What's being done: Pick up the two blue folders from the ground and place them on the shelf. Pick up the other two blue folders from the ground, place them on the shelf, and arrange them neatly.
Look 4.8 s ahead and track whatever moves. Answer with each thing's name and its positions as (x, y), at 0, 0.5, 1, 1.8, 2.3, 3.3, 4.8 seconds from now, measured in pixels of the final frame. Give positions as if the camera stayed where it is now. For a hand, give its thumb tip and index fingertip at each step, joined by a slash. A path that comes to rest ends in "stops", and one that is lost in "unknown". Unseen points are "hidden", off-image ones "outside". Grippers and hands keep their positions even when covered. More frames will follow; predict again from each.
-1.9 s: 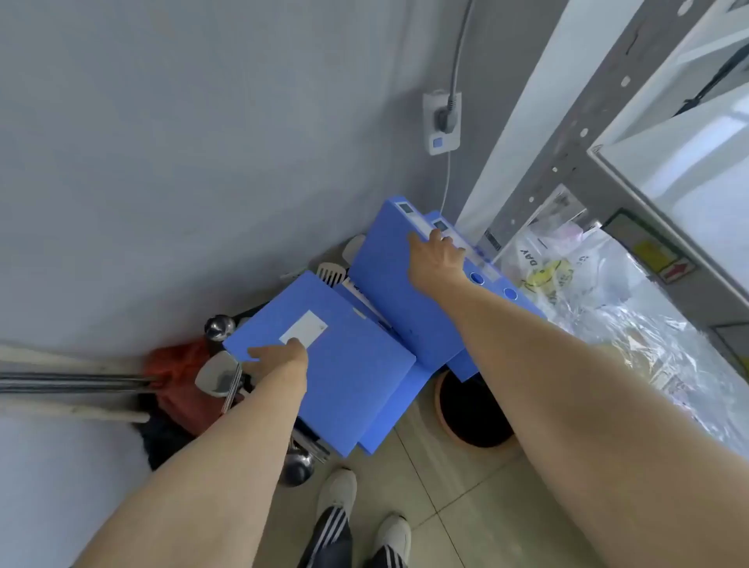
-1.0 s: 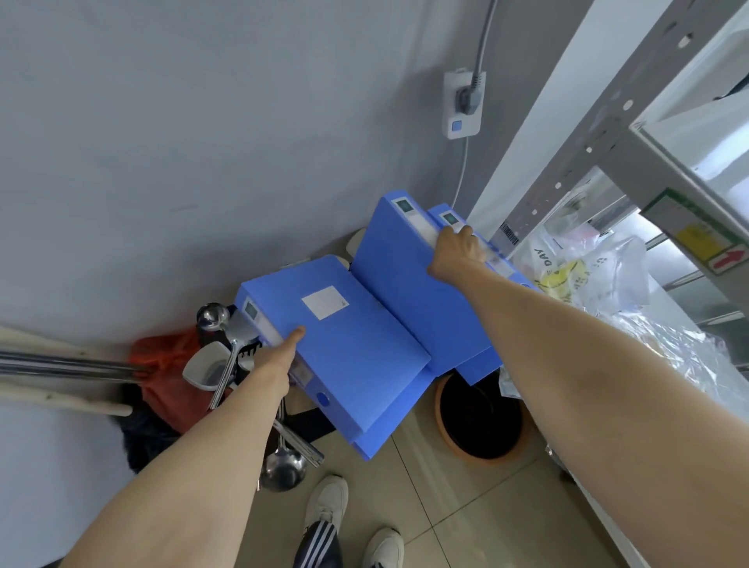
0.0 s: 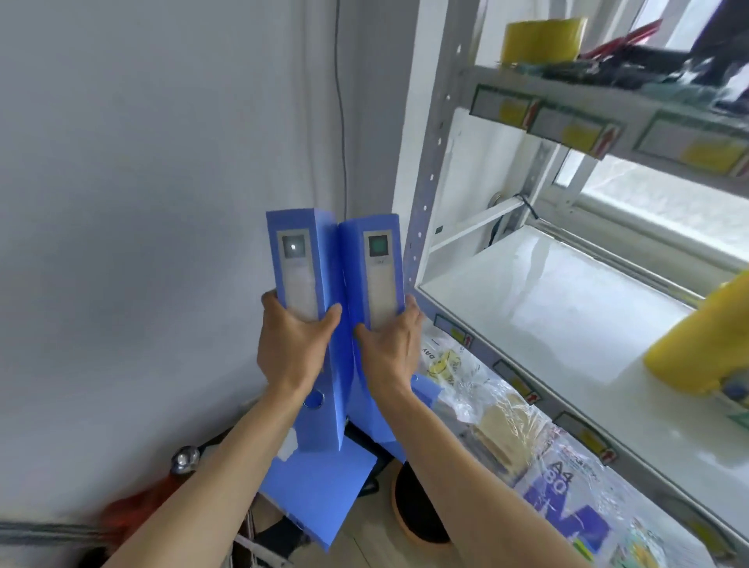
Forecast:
blue box folder with green label: (309, 316) (475, 269) (500, 229) (505, 219) (504, 217) (494, 229) (494, 229)
blue box folder with green label: (374, 310) (549, 302) (571, 255) (554, 231) (549, 231) (551, 239) (551, 239)
thin blue folder with red label: (318, 483) (318, 483) (318, 483) (318, 483) (318, 483) (308, 445) (315, 369)
blue box folder with green label: (415, 404) (415, 404) (415, 404) (415, 404) (415, 404) (375, 381) (359, 353)
left hand: (336, 300)/(292, 298) (491, 311)/(452, 273) (519, 269)/(484, 236) (528, 231)/(500, 208) (517, 243)/(492, 208) (292, 433)/(276, 452) (322, 365)/(307, 369)
right hand: (359, 322)/(406, 293) (493, 333)/(544, 326) (506, 285)/(574, 280) (517, 242)/(568, 239) (515, 256)/(577, 256) (367, 381)/(372, 375) (356, 351)/(380, 334)

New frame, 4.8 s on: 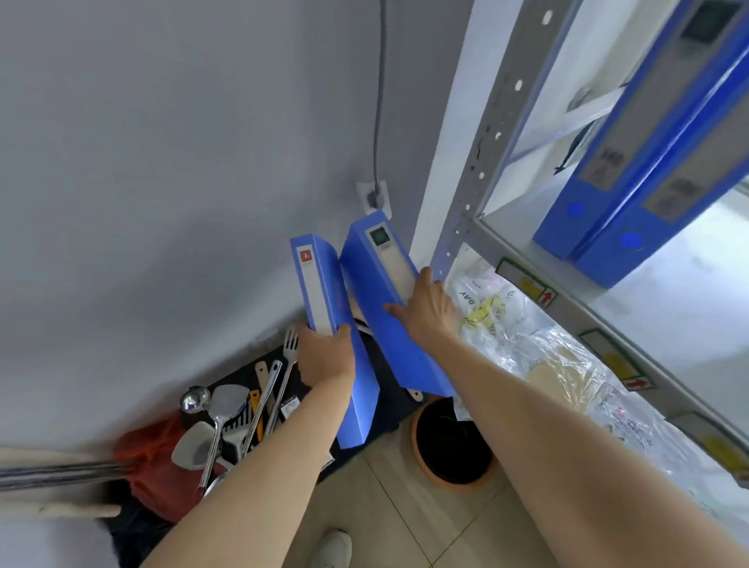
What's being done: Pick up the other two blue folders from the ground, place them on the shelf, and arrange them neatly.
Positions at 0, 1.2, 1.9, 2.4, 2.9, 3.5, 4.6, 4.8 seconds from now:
blue box folder with green label: (638, 135) (638, 135) (638, 135) (638, 135) (638, 135) (653, 112) (654, 150) (652, 148)
blue box folder with green label: (685, 187) (685, 187) (685, 187) (685, 187) (685, 187) (687, 167) (708, 186) (707, 183)
thin blue folder with red label: (336, 334) outside outside outside outside outside outside outside
blue box folder with green label: (392, 307) outside outside outside outside outside outside outside
left hand: (344, 324)/(325, 326) outside outside outside outside/(727, 203) (683, 221)/(597, 145) (657, 226)/(625, 179) (663, 222)/(628, 171)
right hand: (388, 305)/(420, 283) outside outside outside (735, 286)/outside (710, 293)/outside (693, 274)/outside (689, 273)/outside

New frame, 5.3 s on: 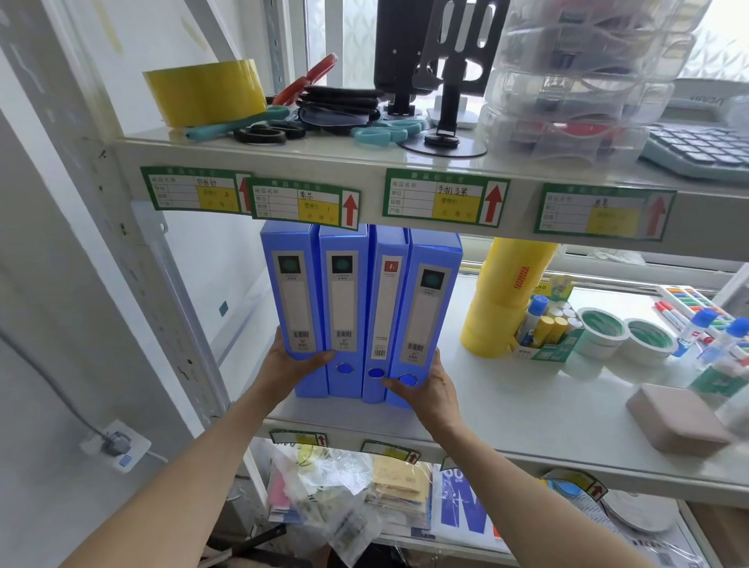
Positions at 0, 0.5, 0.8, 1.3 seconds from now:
left hand: (334, 350)/(311, 319) (334, 350)/(311, 318) (330, 374)/(315, 339) (323, 379)/(297, 349)
right hand: (382, 379)/(414, 342) (384, 381)/(416, 341) (382, 382)/(410, 340) (402, 383)/(451, 331)

